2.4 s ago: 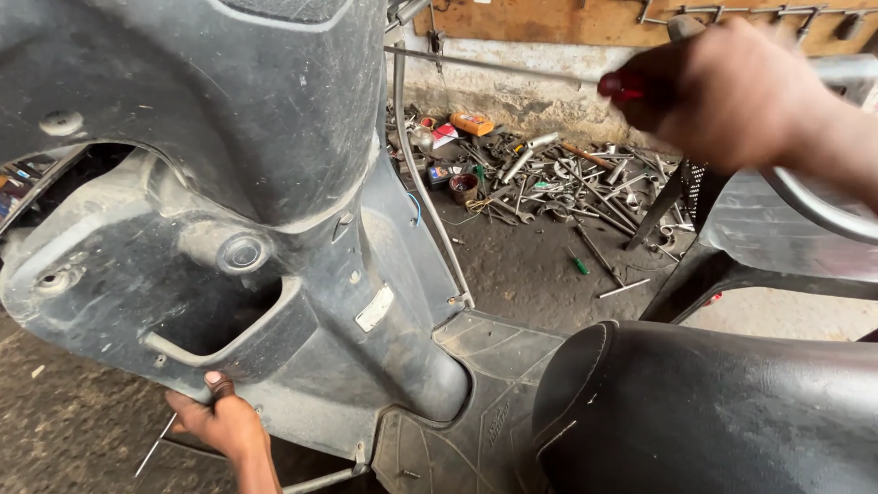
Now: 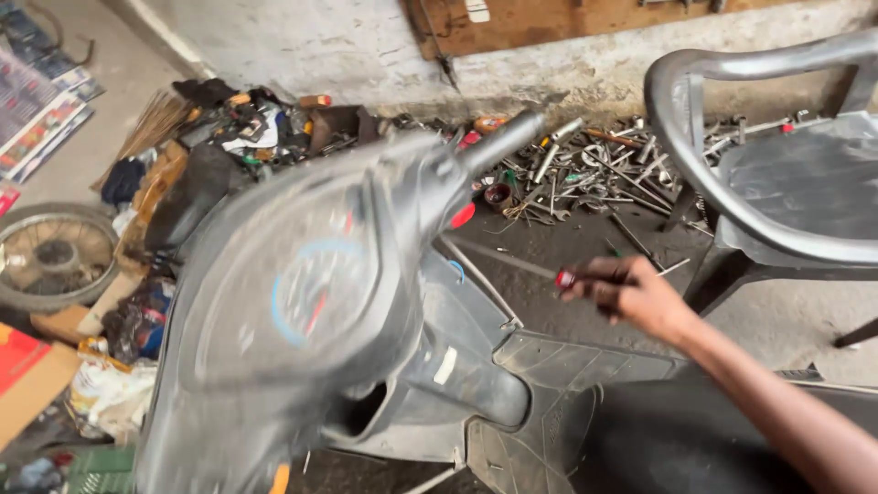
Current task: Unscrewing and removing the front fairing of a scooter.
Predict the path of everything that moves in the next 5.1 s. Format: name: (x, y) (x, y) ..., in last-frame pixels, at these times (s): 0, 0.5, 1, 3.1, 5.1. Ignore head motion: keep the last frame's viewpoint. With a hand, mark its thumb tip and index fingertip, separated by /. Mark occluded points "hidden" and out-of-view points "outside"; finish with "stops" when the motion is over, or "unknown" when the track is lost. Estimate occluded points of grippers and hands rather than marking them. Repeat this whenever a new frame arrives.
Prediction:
long red-handled screwdriver: (535, 269) (529, 295) (526, 289) (581, 393) hidden
scooter handlebar with speedometer and headlight: (295, 295) (266, 358) (261, 390) (286, 175) (286, 175)
right hand: (581, 287)/(566, 283) (584, 320)/(559, 296) (567, 297)/(548, 297) (679, 388)/(671, 392) unknown

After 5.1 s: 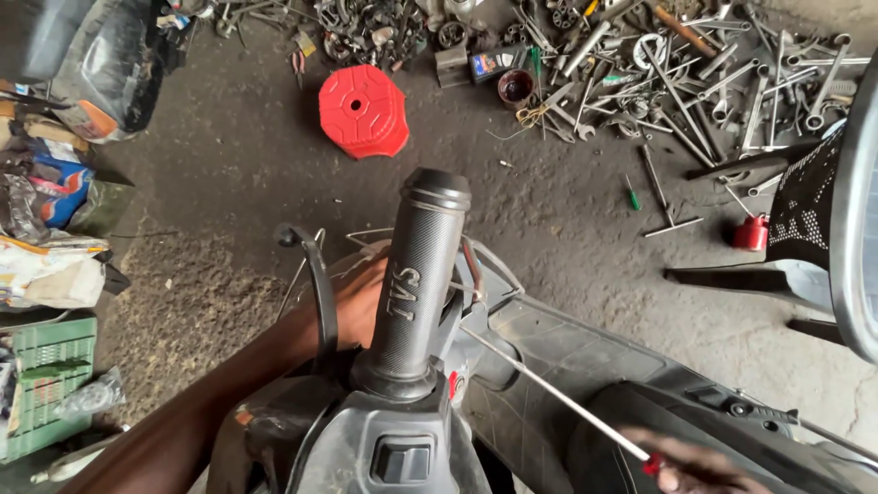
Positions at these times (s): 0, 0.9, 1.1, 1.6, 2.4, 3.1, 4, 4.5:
long red-handled screwdriver: hidden (604, 430) (572, 430) (583, 423) (617, 421) (581, 430) (598, 421) (601, 414)

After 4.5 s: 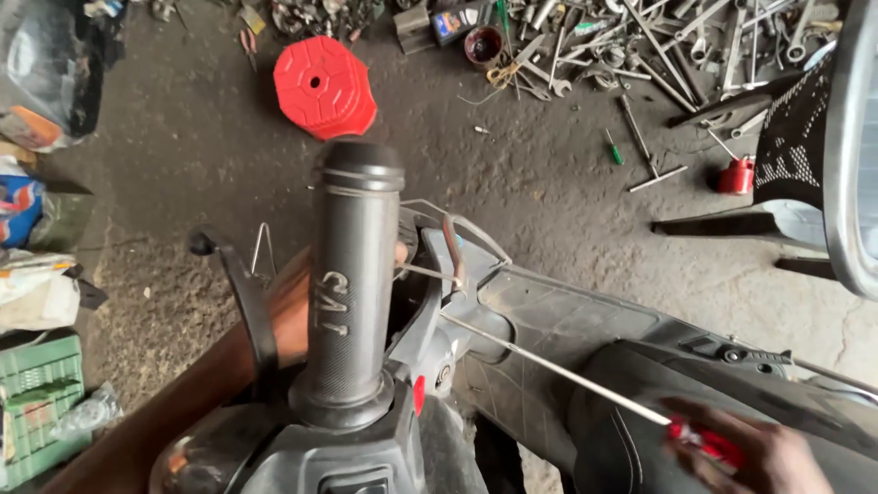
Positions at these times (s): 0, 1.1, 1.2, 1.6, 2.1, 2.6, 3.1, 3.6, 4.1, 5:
long red-handled screwdriver: (597, 388) (587, 434) (623, 439) (608, 351) (556, 359) (513, 237) (492, 243) (497, 237) (510, 237) (476, 200)
black front fairing panel: hidden hidden hidden hidden (394, 243) (383, 239) (272, 272) (290, 266) (305, 261) (279, 283)
left hand: (376, 306)/(388, 253) (368, 310)/(365, 261) (372, 317)/(370, 253) (362, 295)/(369, 263) (367, 305)/(377, 276) (363, 335)/(376, 310) (365, 308)/(388, 278) (366, 314)/(384, 300) (395, 319)/(397, 274) (374, 328)/(391, 307)
right hand: (688, 447)/(684, 400) (641, 467)/(659, 471) (658, 464)/(664, 476) (620, 436)/(616, 424) (570, 424)/(568, 412) (461, 331)/(459, 315) (430, 323)/(433, 322) (430, 323)/(435, 323) (436, 324)/(442, 325) (454, 291)/(447, 288)

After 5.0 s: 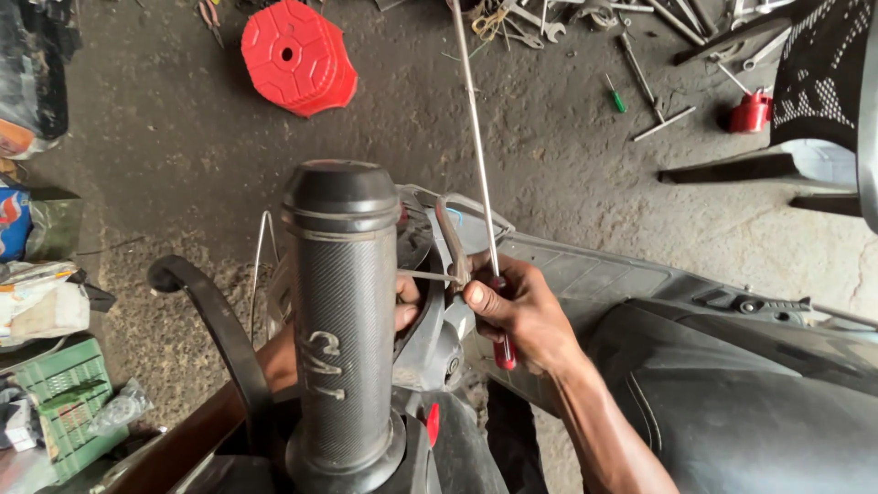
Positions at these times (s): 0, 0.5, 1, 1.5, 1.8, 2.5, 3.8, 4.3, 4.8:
long red-handled screwdriver: (483, 185) (489, 195) (498, 218) (516, 220) (520, 216) (519, 217) (520, 231) (517, 228) (509, 229)
black front fairing panel: (281, 295) (286, 292) (279, 298) (298, 287) (285, 290) (287, 297) (308, 290) (297, 288) (284, 302)
left hand: (387, 333)/(402, 307) (368, 353)/(381, 331) (347, 369)/(353, 357) (367, 363)/(377, 341) (407, 327)/(417, 316) (419, 372)/(434, 331) (387, 346)/(401, 318) (363, 353)/(371, 341) (377, 343)/(389, 322)
right hand: (469, 288)/(460, 282) (468, 303)/(463, 290) (451, 330)/(460, 338) (466, 319)/(453, 337) (462, 316)/(452, 330) (477, 317)/(457, 331) (486, 324)/(475, 351) (484, 320)/(470, 348) (483, 319)/(468, 333)

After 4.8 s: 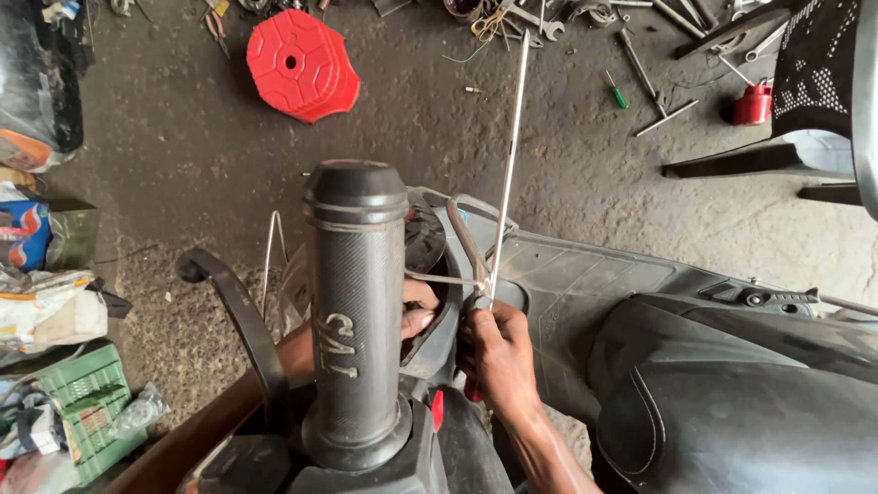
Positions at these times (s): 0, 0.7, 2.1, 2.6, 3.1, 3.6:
long red-handled screwdriver: (502, 220) (596, 358) (534, 210) (566, 209) (651, 301) (603, 339)
curved chrome guard rail: (457, 202) (457, 202) (469, 204) (459, 188) (408, 154) (388, 154)
small metal bolt: hidden hidden (480, 296) (496, 285) hidden hidden
left hand: (380, 328)/(392, 310) (397, 314)/(414, 301) (470, 268)/(464, 266) (467, 239)/(459, 240) (378, 157)/(358, 115) (328, 336)/(342, 295)
right hand: (479, 304)/(464, 317) (586, 411)/(587, 411) (474, 307)/(511, 249) (504, 300)/(511, 290) (606, 352)/(604, 347) (580, 380)/(578, 376)

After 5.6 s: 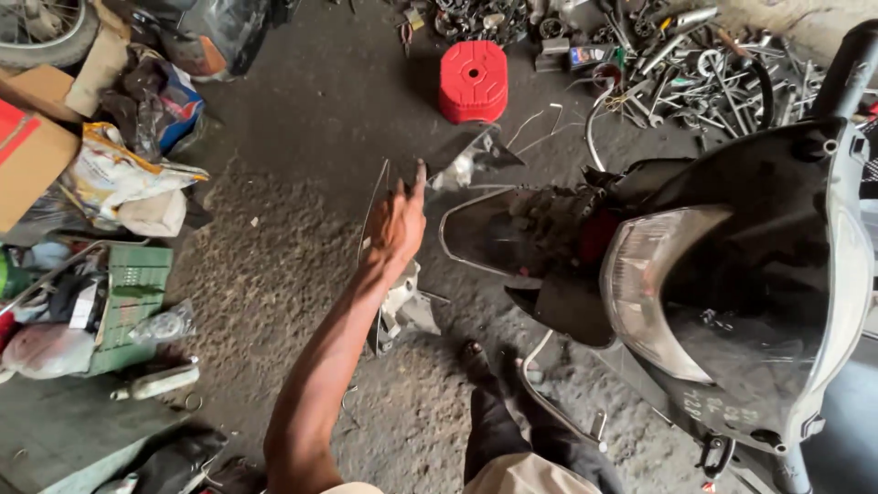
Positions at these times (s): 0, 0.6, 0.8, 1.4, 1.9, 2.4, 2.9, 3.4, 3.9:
long red-handled screwdriver: hidden hidden hidden (407, 390) (395, 357) (394, 368) (404, 341) (403, 327) (372, 263)
black front fairing panel: (418, 247) (443, 209) (448, 198) (473, 184) (468, 216) (481, 237) (480, 232) (472, 266) (480, 255)
left hand: (414, 209)/(417, 160) (420, 182)/(414, 147) (426, 172)/(421, 141) (429, 159)/(436, 135) (428, 184)/(438, 146) (458, 212)/(476, 175) (455, 211)/(455, 189) (433, 245)/(426, 234) (441, 232)/(426, 238)

